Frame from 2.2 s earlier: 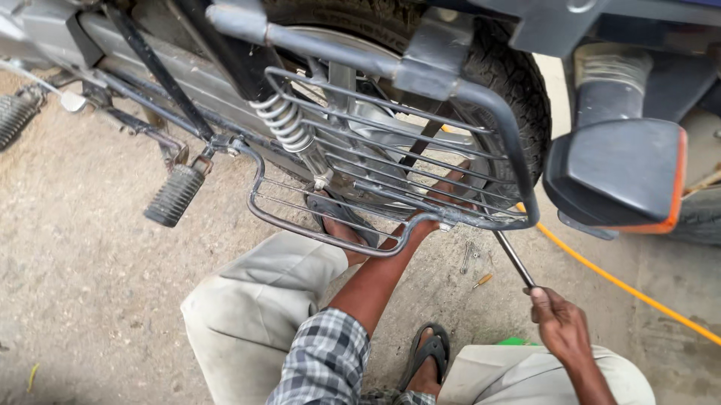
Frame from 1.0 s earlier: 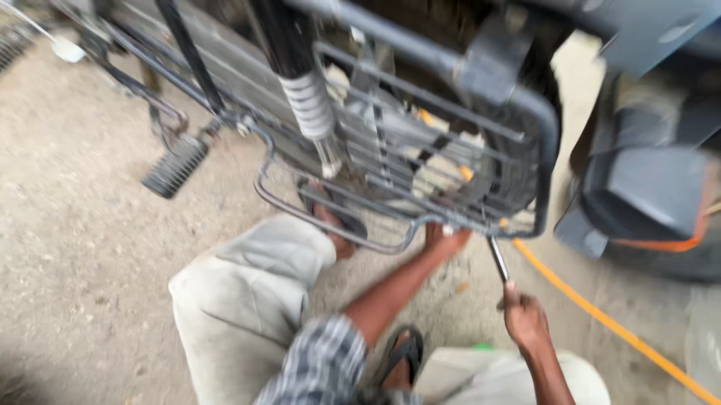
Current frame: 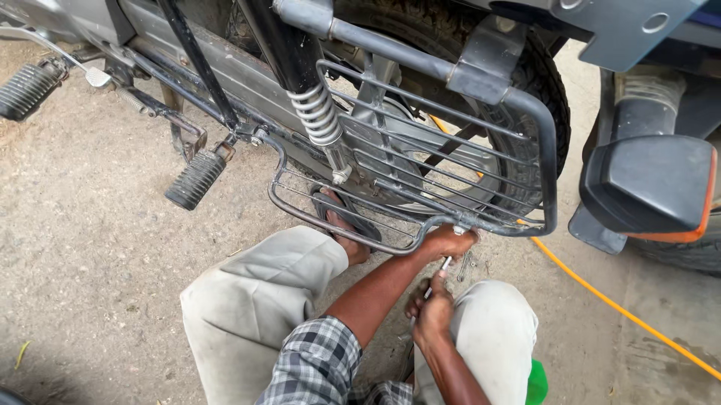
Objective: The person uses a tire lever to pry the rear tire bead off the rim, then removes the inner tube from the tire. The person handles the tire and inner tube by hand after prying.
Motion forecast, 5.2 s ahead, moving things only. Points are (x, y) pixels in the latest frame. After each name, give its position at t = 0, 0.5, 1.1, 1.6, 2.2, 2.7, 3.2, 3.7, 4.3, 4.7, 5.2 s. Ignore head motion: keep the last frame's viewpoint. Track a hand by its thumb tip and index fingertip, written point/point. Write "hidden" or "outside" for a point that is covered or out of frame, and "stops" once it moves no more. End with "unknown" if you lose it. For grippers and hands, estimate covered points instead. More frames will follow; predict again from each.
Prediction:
steel tire lever: (434, 285) (409, 279) (502, 276) (530, 265) (503, 246) (471, 282) (433, 250) (428, 261) (521, 261) (547, 256) (449, 275)
motorcycle rear wheel with tire: (408, 124) (408, 124) (403, 114) (391, 101) (381, 80) (408, 118) (418, 115) (410, 107) (404, 98) (408, 80) (412, 111)
left hand: (479, 233)/(464, 243) (474, 220)/(471, 216) (466, 202)/(472, 198) (473, 198)/(478, 190) (472, 196)/(476, 183) (480, 189)/(484, 175) (476, 182)/(481, 171) (473, 180)/(481, 166) (488, 198)/(493, 178) (489, 200)/(492, 175) (471, 199)/(479, 179)
right hand: (446, 271)/(424, 286) (415, 267)/(403, 260) (510, 299)/(502, 302) (538, 275)/(543, 291) (509, 254)/(512, 278) (477, 273)/(460, 291) (427, 248)/(411, 242) (423, 268)/(415, 275) (528, 271)/(521, 279) (539, 262)/(537, 269) (454, 256)/(437, 271)

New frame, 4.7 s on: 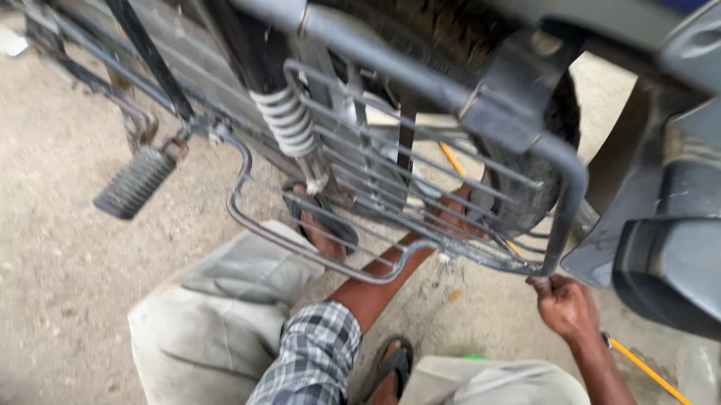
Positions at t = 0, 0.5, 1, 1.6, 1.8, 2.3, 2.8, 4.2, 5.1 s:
steel tire lever: (541, 276) (438, 298) (467, 291) (501, 282) (523, 286) (535, 278) (503, 272) (488, 258) (406, 275)
left hand: (483, 215)/(488, 187) (463, 210)/(473, 188) (472, 194)/(474, 184) (457, 230)/(457, 219) (473, 222)/(474, 210) (488, 211)/(491, 199) (476, 208)/(478, 198) (476, 207)/(475, 194) (451, 215)/(453, 199)
right hand: (533, 283)/(530, 288) (444, 278)/(424, 293) (397, 249)/(389, 251) (506, 301)/(499, 301) (531, 303)/(526, 303) (536, 281)/(534, 288) (503, 275)/(493, 292) (491, 263)/(490, 270) (395, 268)/(391, 257)

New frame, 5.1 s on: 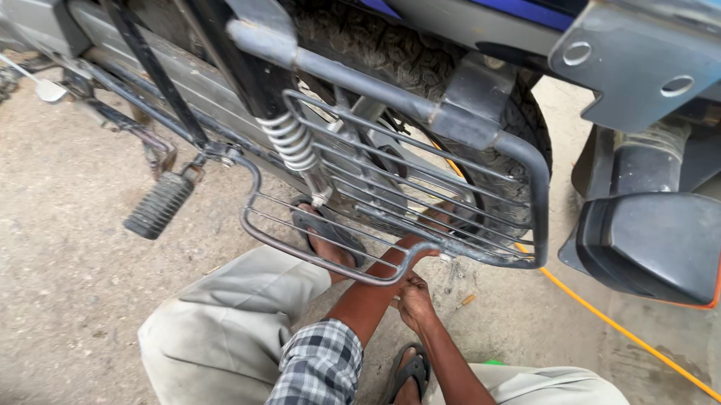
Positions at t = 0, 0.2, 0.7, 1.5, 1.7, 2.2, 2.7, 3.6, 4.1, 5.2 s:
steel tire lever: (406, 281) (414, 267) (461, 275) (494, 267) (454, 261) (384, 238) (385, 279) (498, 298) (499, 278) (507, 282)
motorcycle rear wheel with tire: (389, 146) (390, 144) (391, 138) (387, 139) (389, 129) (387, 158) (387, 158) (387, 158) (391, 148) (389, 167)
left hand: (447, 221)/(448, 206) (460, 211)/(462, 204) (464, 213)/(463, 202) (475, 217)/(469, 198) (478, 222)/(472, 201) (298, 297)/(279, 276) (309, 310)/(294, 289) (310, 317)/(294, 295) (321, 309)/(306, 288) (467, 245)/(427, 199)
right hand: (394, 275)/(390, 265) (390, 264)/(388, 260) (456, 287)/(461, 281) (482, 262)/(483, 266) (454, 268)/(443, 282) (395, 223)/(381, 230) (394, 271)/(389, 269) (482, 291)/(508, 274) (487, 249)/(501, 255) (477, 262)/(499, 256)

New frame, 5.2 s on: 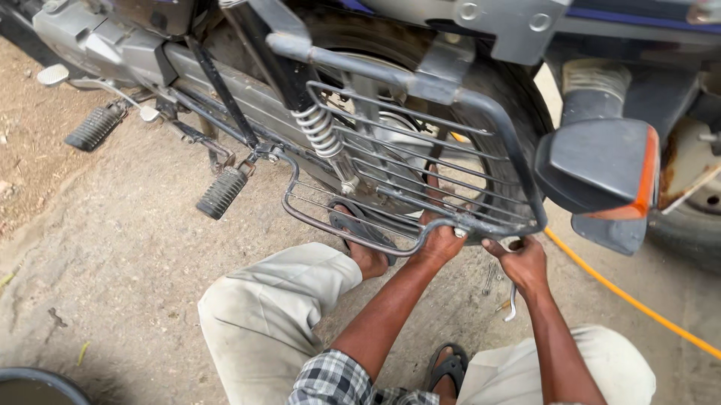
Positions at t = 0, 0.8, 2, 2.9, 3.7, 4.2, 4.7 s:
steel tire lever: (515, 264) (514, 256) (508, 260) (501, 267) (508, 270) (503, 327) (525, 292)
motorcycle rear wheel with tire: (400, 135) (416, 122) (424, 125) (419, 125) (416, 130) (365, 133) (384, 147)
left hand: (473, 219)/(437, 173) (471, 208)/(472, 185) (444, 223)/(446, 217) (439, 224)/(441, 220) (437, 223)/(438, 219) (427, 228)/(429, 220) (442, 235)/(442, 219)
right hand: (486, 243)/(509, 241) (489, 234)/(508, 225) (485, 231)/(500, 216) (481, 237)/(499, 226) (490, 243)/(501, 238) (500, 325)/(496, 313) (520, 288)/(516, 284)

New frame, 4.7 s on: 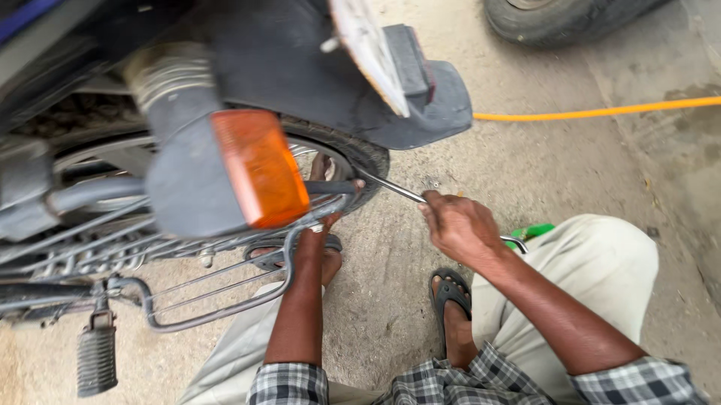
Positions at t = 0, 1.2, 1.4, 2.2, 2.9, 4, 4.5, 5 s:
steel tire lever: (434, 205) (360, 231) (341, 216) (369, 206) (385, 208) (562, 171) (629, 170) (590, 153)
motorcycle rear wheel with tire: (220, 174) (178, 173) (181, 162) (216, 167) (241, 140) (223, 154) stops
metal pick with loop handle: hidden hidden hidden hidden hidden (403, 239) (469, 217) (478, 200)
left hand: (351, 194)/(341, 180) (347, 209)/(332, 196) (344, 203)/(332, 191) (328, 205)/(322, 195) (319, 203)/(320, 197) (399, 257)/(394, 257) (476, 224)/(471, 228) (408, 242)/(399, 235)
right hand: (425, 206)/(424, 202) (352, 226)/(351, 231) (337, 217)/(339, 217) (362, 203)/(365, 196) (375, 205)/(381, 204) (560, 160)/(549, 157) (628, 167)/(609, 154) (585, 155)/(575, 156)

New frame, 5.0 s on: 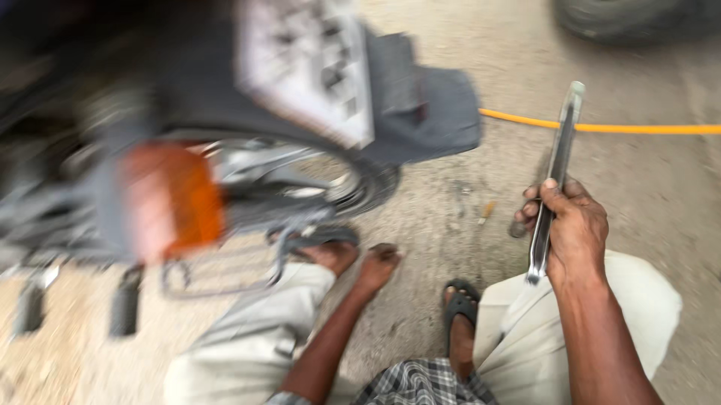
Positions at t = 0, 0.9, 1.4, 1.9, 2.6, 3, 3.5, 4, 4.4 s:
steel tire lever: (555, 183) (454, 251) (443, 257) (450, 220) (442, 182) (454, 152) (419, 205) (375, 214) (393, 206)
motorcycle rear wheel with tire: (254, 174) (254, 174) (254, 174) (241, 147) (236, 143) (225, 143) (239, 148) (237, 136) (224, 143)
metal pick with loop handle: (487, 226) (503, 198) stops
left hand: (402, 255)/(397, 248) (326, 314)/(321, 294) (367, 250)/(348, 220) (364, 145)/(360, 132) (331, 121)/(322, 103) (350, 118)/(342, 106) (356, 125)/(350, 107) (351, 141)/(356, 132) (341, 126)/(348, 117)
right hand: (550, 184)/(542, 185) (440, 257)/(441, 252) (445, 278)/(448, 272) (470, 266)/(470, 244) (464, 207)/(462, 187) (478, 164)/(479, 153) (429, 233)/(429, 233) (355, 238)/(360, 236) (388, 222)/(393, 219)

